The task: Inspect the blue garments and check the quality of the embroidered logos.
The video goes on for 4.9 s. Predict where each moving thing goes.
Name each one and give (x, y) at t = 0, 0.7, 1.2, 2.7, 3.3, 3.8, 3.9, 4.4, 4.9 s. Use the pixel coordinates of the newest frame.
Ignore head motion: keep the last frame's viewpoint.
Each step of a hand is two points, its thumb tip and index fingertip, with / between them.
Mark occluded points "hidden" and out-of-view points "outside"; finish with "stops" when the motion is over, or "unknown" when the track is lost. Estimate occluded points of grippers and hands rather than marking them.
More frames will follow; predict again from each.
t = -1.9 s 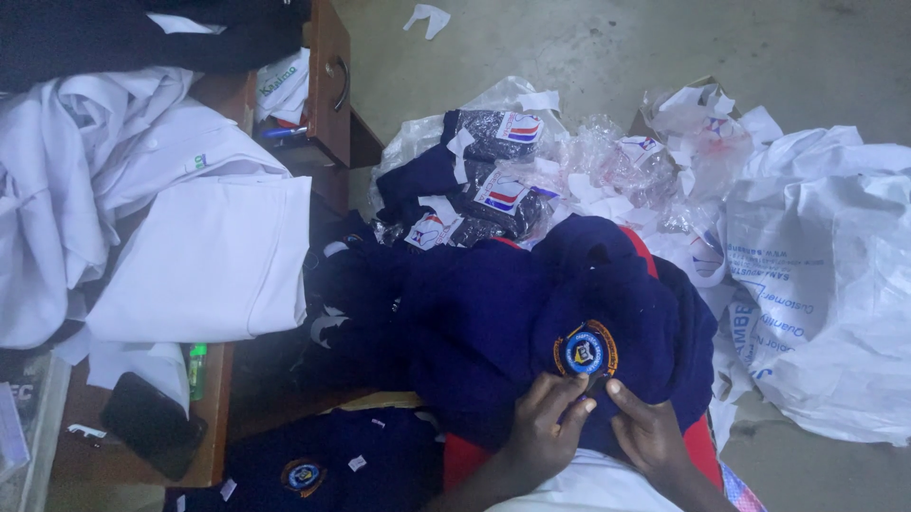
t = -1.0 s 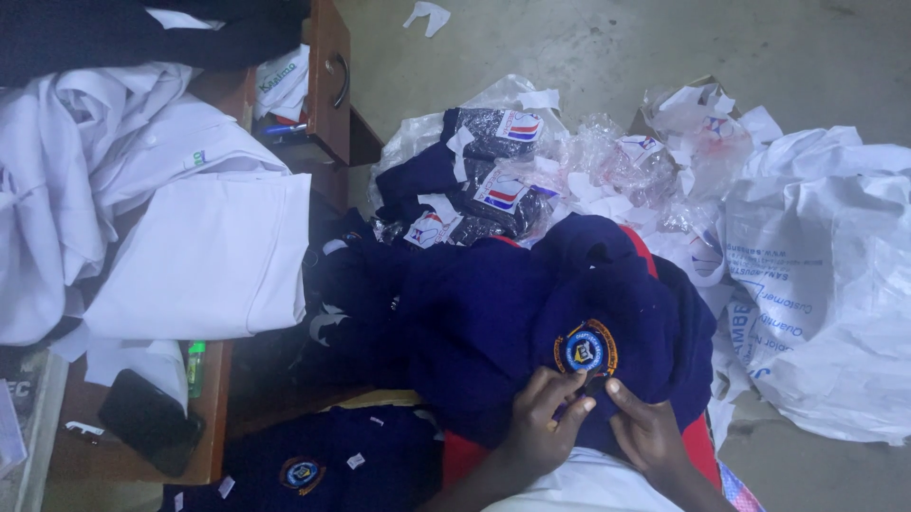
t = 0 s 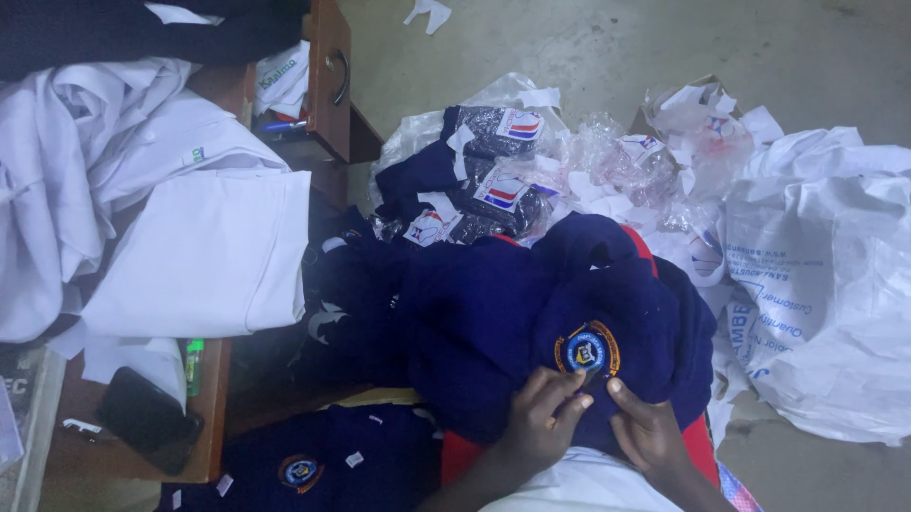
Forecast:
navy sweater with embroidered logo: (555, 348) (555, 347) (555, 345) (573, 347) (582, 343) (584, 345) (584, 344) (583, 345) (575, 349)
small thread snips: (588, 381) (586, 379) (584, 376) (620, 413) (613, 384) (612, 386) (613, 385) (604, 385) (595, 375)
left hand: (587, 398)/(584, 376) (582, 395)/(580, 372) (584, 391)/(583, 369) (619, 422)/(637, 403) (599, 388)/(617, 366) (602, 389)/(616, 367) (598, 389)/(615, 368) (603, 390)/(615, 372) (590, 379)/(602, 353)
right hand: (612, 380)/(600, 351) (610, 382)/(599, 364) (611, 381)/(603, 358) (642, 369)/(654, 325) (651, 362)/(643, 324) (651, 360)/(645, 325) (651, 358)/(644, 322) (650, 358)/(639, 322) (638, 364)/(625, 331)

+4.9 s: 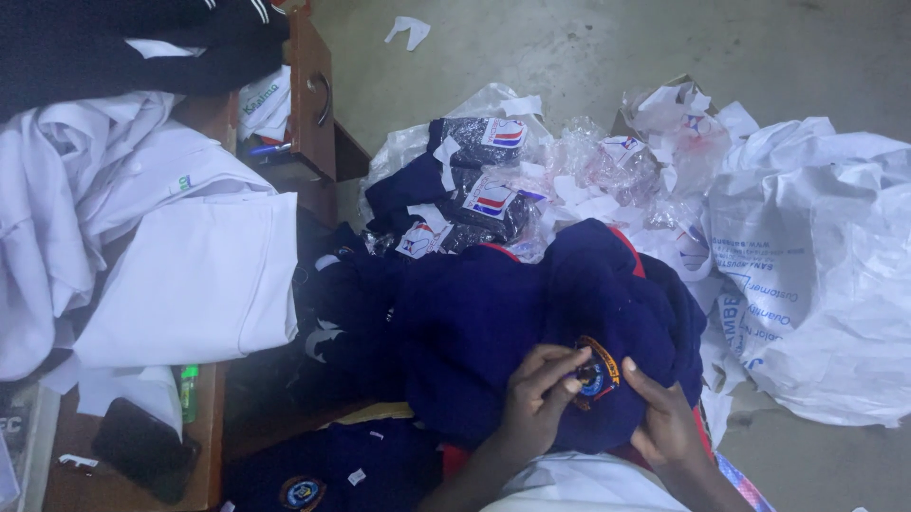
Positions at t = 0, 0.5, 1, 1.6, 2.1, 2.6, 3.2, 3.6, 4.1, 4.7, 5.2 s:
small thread snips: (581, 375) (584, 388) (590, 386) (583, 380) (576, 415) (570, 366) (579, 386) (583, 389) (585, 389) (557, 370) (560, 367)
left hand: (575, 379)/(586, 353) (586, 399)/(589, 374) (588, 399)/(598, 372) (578, 387)/(600, 379) (603, 428)/(590, 365) (590, 361)/(583, 375) (584, 409)/(584, 364) (587, 401)/(590, 373) (585, 394)/(596, 375) (568, 388)/(580, 371) (569, 387)/(586, 372)
right hand: (623, 362)/(610, 330) (623, 379)/(629, 337) (626, 375)/(630, 330) (628, 369)/(630, 329) (625, 364)/(618, 327) (626, 404)/(632, 358) (624, 365)/(621, 325) (620, 366)/(618, 328) (620, 367)/(625, 326) (632, 357)/(624, 330) (633, 358)/(623, 331)

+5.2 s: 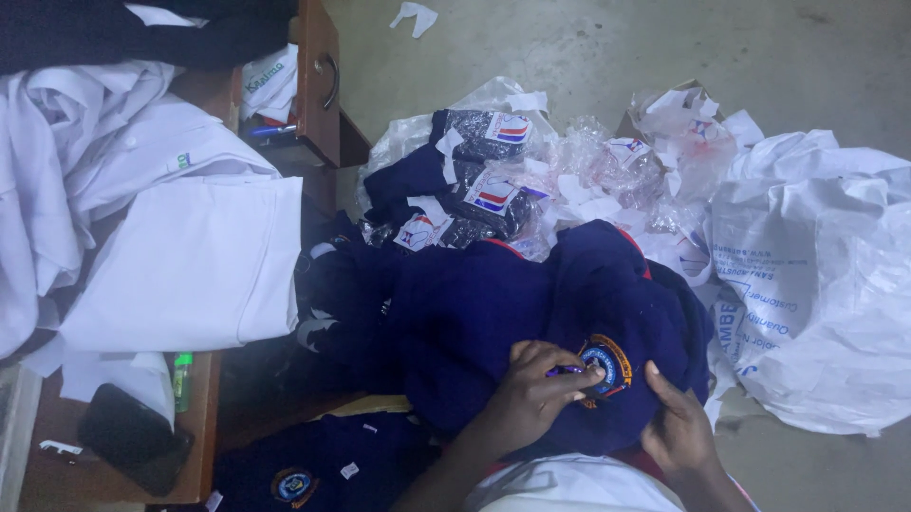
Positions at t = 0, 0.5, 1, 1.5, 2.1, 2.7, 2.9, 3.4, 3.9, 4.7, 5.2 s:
small thread snips: (575, 371) (577, 378) (581, 382) (582, 390) (587, 378) (589, 379) (593, 386) (600, 398) (602, 399) stops
left hand: (583, 392)/(603, 377) (584, 397)/(600, 378) (588, 400)/(600, 381) (581, 407)/(593, 392) (588, 386)/(596, 370) (600, 383)/(612, 385) (598, 394)/(600, 365) (610, 412)/(611, 381) stops
right hand: (649, 366)/(638, 337) (649, 365)/(636, 336) (649, 367)/(635, 334) (647, 362)/(605, 352) (642, 370)/(623, 337) (640, 374)/(623, 338) (636, 422)/(640, 385) (628, 423)/(642, 379) (642, 377)/(623, 344) (642, 381)/(628, 347) (640, 384)/(635, 342)

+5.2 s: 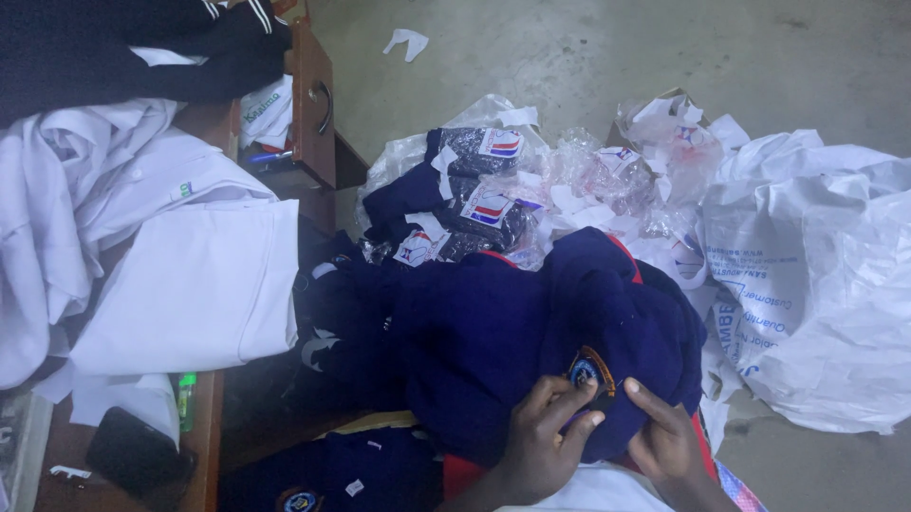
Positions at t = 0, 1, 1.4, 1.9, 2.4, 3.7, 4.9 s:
right hand: (627, 384)/(622, 343) (625, 380)/(615, 341) (627, 421)/(625, 379) (625, 381)/(618, 346) (625, 382)/(620, 347) (625, 383)/(615, 344) (619, 397)/(608, 366)

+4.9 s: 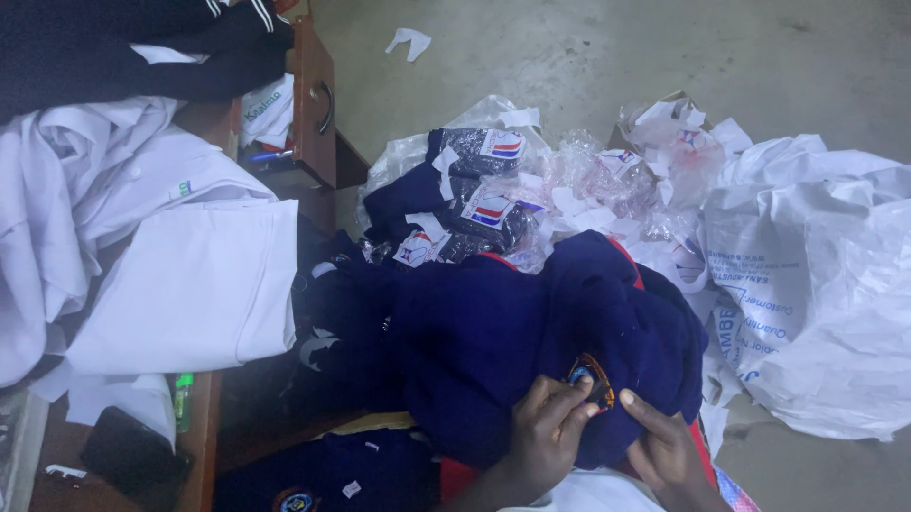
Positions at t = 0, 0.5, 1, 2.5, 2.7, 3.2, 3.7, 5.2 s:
left hand: (591, 405)/(589, 382) (589, 406)/(590, 386) (588, 405)/(588, 382) (587, 406)/(583, 383) (592, 417)/(589, 390) (594, 422)/(592, 393) (599, 422)/(595, 397) (589, 410)/(595, 391)
right hand: (621, 403)/(609, 371) (618, 414)/(619, 370) (623, 391)/(613, 352) stops

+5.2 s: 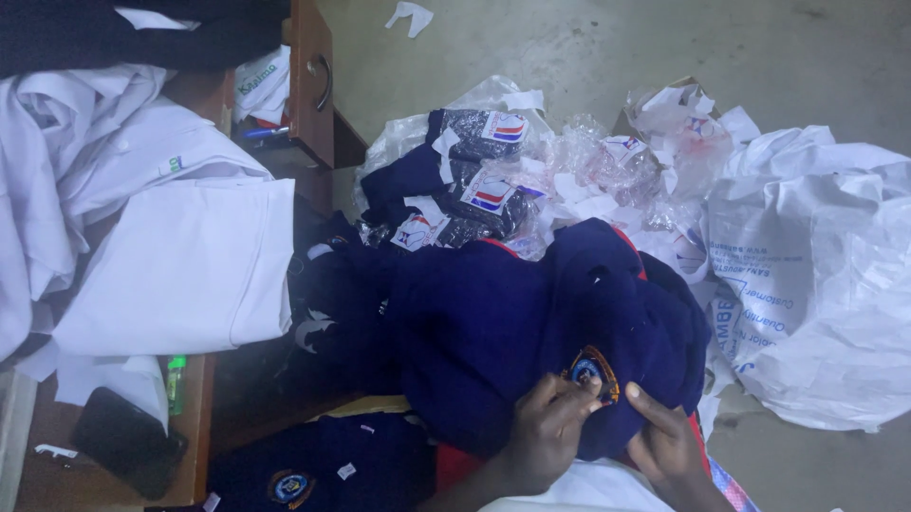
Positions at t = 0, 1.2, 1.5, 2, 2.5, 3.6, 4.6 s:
navy sweater with embroidered logo: (557, 358) (546, 364) (537, 363) (536, 360) (537, 359) (535, 363) (534, 366)
small thread snips: (587, 394) (499, 394) (463, 329) (539, 355) (553, 372) (562, 372) (562, 375)
left hand: (592, 402)/(600, 384) (501, 402)/(519, 398) (475, 327)/(482, 320) (535, 355)/(546, 338) (554, 384)/(551, 350) (562, 385)/(556, 351) (562, 387)/(560, 355)
right hand: (630, 384)/(614, 350) (634, 343)/(611, 334) (610, 356)/(590, 352) (602, 362)/(593, 332) (607, 355)/(597, 335) (601, 366)/(587, 341) (602, 372)/(590, 344)

